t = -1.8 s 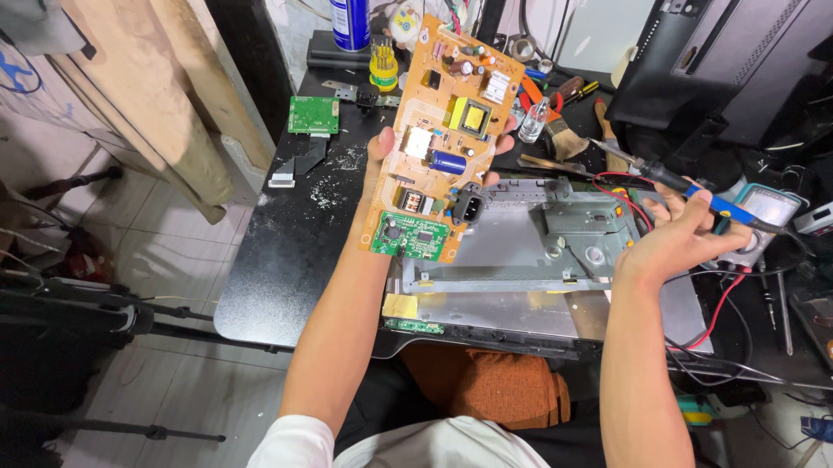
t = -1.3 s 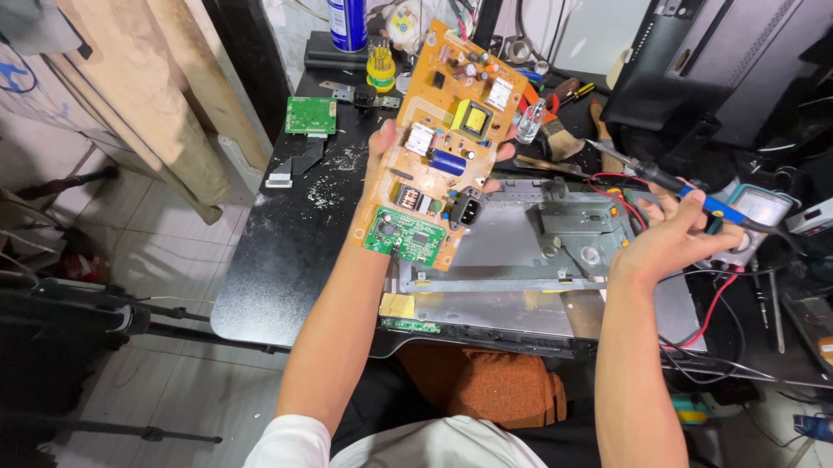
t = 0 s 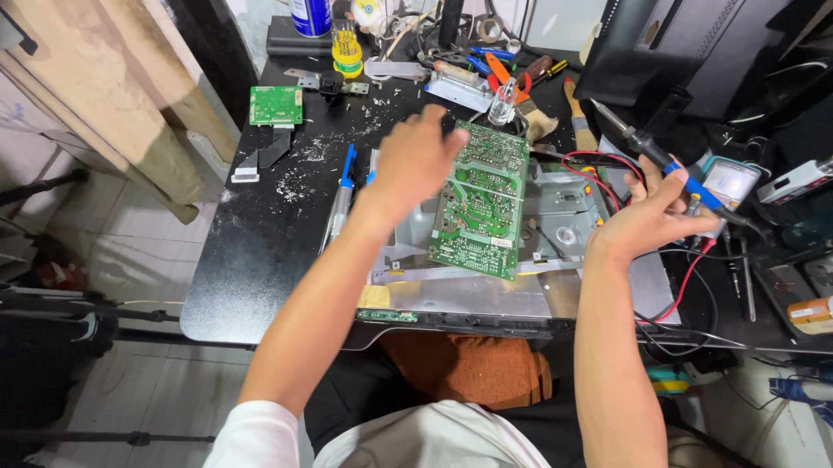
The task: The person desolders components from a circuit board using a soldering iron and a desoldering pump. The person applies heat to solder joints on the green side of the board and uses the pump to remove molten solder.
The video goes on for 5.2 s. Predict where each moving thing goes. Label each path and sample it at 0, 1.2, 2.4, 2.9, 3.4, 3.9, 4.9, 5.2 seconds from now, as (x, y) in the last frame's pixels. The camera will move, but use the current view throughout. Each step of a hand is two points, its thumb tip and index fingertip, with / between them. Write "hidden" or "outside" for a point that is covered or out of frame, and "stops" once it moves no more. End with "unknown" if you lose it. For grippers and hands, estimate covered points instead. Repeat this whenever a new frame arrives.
large green and tan circuit board: (480, 200) (495, 196) stops
blue-handled soldering iron: (669, 165) (663, 167) (665, 169) (666, 170) (667, 170) (659, 166) (630, 158) (623, 157)
blue spool of solder wire: (372, 178) (372, 178) (372, 178) (372, 178) (372, 178) (372, 178) (387, 175) (391, 181)
left hand: (464, 135)/(438, 111) (464, 169)/(454, 149) (462, 205)/(451, 151) (460, 205)/(449, 152) (458, 205)/(449, 153) (460, 205)/(449, 150) (408, 193)/(400, 152) (403, 207)/(403, 174)
right hand: (680, 172)/(698, 188) (676, 172)/(692, 183) (675, 172)/(693, 183) (675, 172)/(692, 183) (674, 173)/(693, 183) (672, 171)/(690, 181) (635, 158)/(690, 153) (626, 158)/(686, 148)

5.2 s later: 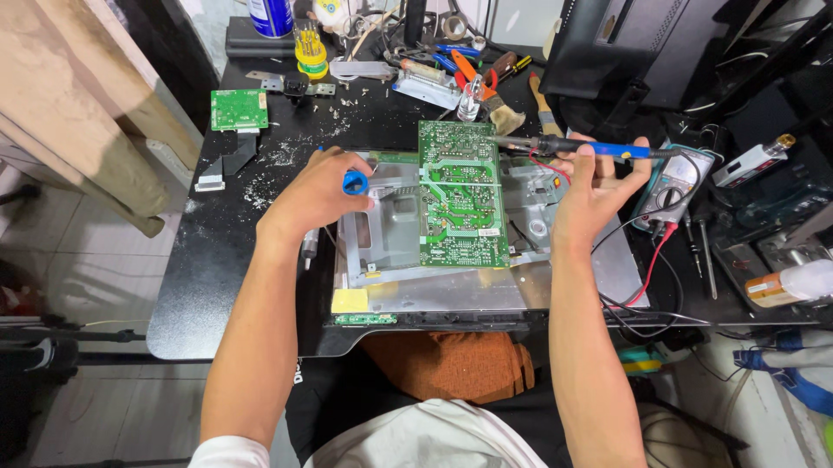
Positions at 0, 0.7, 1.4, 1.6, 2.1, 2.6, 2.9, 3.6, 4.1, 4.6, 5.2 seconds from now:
blue-handled soldering iron: (583, 148) (580, 150) (571, 157) (573, 157) (576, 158) (582, 158) (582, 159) (583, 160) (584, 159) (584, 161) (590, 165)
blue spool of solder wire: (355, 183) (390, 168) (405, 179) (408, 182) (411, 184) (412, 186) (414, 183) (417, 187) (420, 189) (425, 193) (439, 179)
left hand: (371, 209)/(368, 176) (410, 171)/(411, 164) (430, 182)/(433, 173) (431, 186)/(435, 178) (435, 190)/(439, 182) (437, 190)/(443, 182) (438, 188)/(441, 174) (442, 195)/(440, 183) (445, 195)/(442, 184) (448, 200)/(448, 188) (461, 189)/(456, 177)
right hand: (585, 149)/(641, 137) (580, 150)/(635, 138) (570, 156)/(629, 136) (572, 157)/(629, 139) (577, 157)/(629, 140) (583, 157)/(631, 143) (584, 157)/(635, 143) (584, 158)/(633, 143) (584, 158)/(635, 144) (583, 159)/(634, 146) (591, 162)/(638, 151)

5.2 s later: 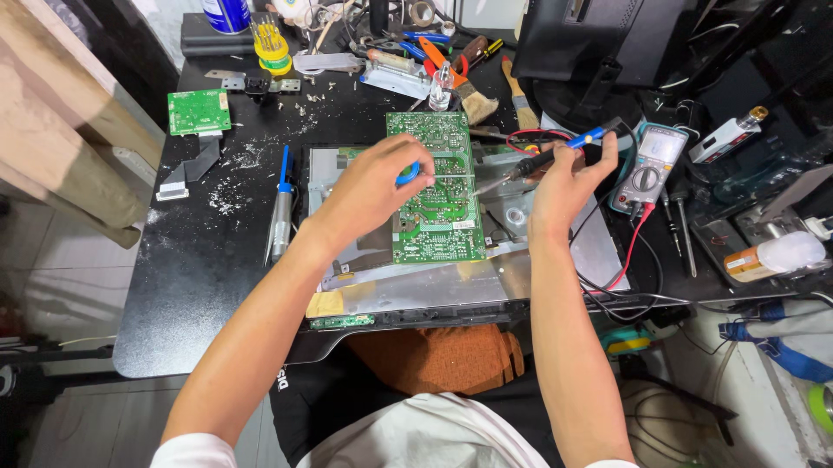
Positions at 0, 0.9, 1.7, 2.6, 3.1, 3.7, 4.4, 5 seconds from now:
blue-handled soldering iron: (562, 149) (564, 148) (552, 152) (555, 153) (563, 137) (529, 133) (532, 150) (530, 151)
blue spool of solder wire: (407, 174) (380, 159) (418, 186) (425, 188) (374, 163) (368, 169) (382, 179) (392, 194)
left hand: (430, 183)/(423, 171) (400, 155)/(396, 147) (439, 193)/(437, 184) (440, 193)/(441, 185) (397, 161)/(377, 154) (396, 169)/(383, 156) (400, 188)/(405, 178) (413, 202)/(412, 192)
right hand: (563, 146)/(609, 133) (572, 141)/(581, 123) (553, 144)/(556, 132) (560, 146)/(566, 130) (566, 135)/(605, 131) (527, 141)/(544, 129) (535, 150)/(540, 127) (531, 153)/(538, 133)

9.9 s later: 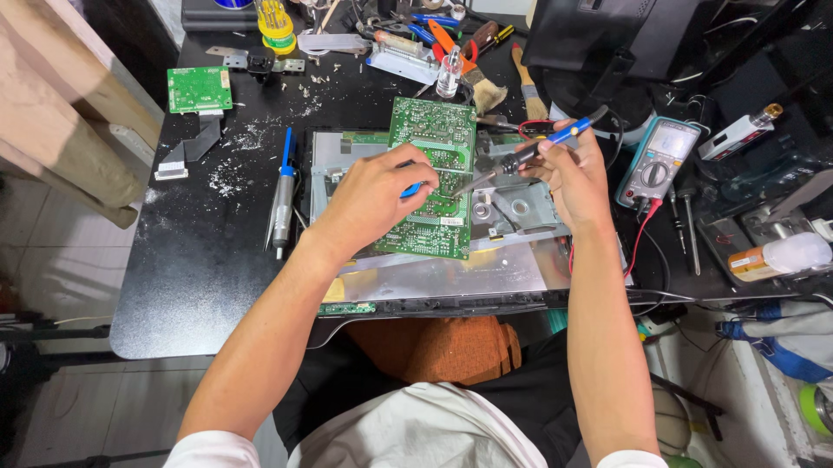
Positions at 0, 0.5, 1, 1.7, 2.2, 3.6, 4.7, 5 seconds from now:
blue-handled soldering iron: (544, 143) (546, 142) (549, 144) (555, 139) (556, 139) (456, 148) (559, 109) (577, 106)
blue spool of solder wire: (411, 190) (412, 189) (406, 188) (408, 179) (389, 140) (397, 131) (357, 133) (370, 126)
left hand: (429, 193)/(428, 188) (431, 194)/(428, 185) (429, 191)/(428, 185) (429, 180)/(439, 172) (411, 147)/(414, 138) (413, 147)/(416, 108) (378, 139)/(380, 128) (390, 156)/(396, 150)
right hand: (546, 144)/(556, 127) (546, 145)/(556, 127) (550, 144)/(559, 128) (559, 139)/(570, 110) (557, 139)/(569, 108) (425, 153)/(420, 125) (538, 109)/(559, 94) (583, 110)/(610, 85)

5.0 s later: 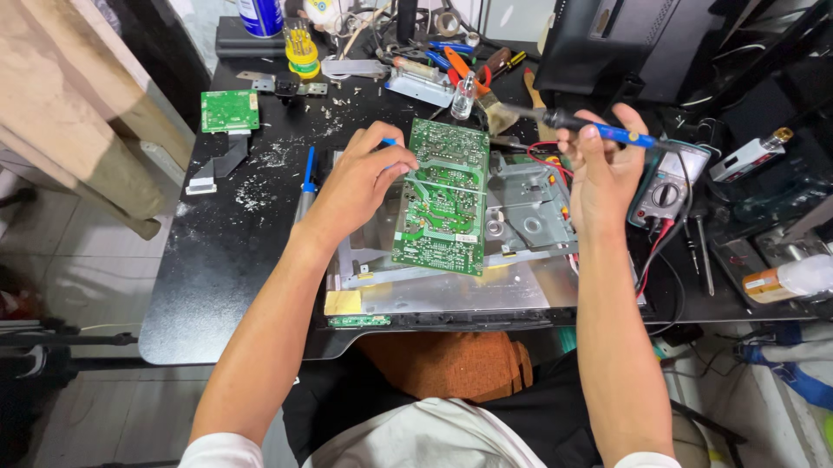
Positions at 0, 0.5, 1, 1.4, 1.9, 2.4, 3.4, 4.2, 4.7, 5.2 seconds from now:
blue-handled soldering iron: (586, 127) (560, 145) (552, 147) stops
blue spool of solder wire: (389, 143) (399, 149) (409, 156) (411, 156) (413, 158) (413, 158) (415, 159) (413, 158) (419, 162) (420, 163)
left hand: (408, 171)/(413, 166) (414, 176)/(421, 173) (422, 184)/(430, 180) (424, 183)/(431, 181) (425, 186)/(433, 182) (422, 185)/(432, 183) (427, 187)/(435, 185) (427, 185)/(435, 184) (422, 192)/(438, 186) (422, 193)/(440, 187)
right hand: (592, 131)/(617, 108) (566, 145)/(578, 119) (552, 148)/(562, 126) (551, 150)/(562, 128) (551, 150)/(563, 126) (551, 152)/(562, 128) stops

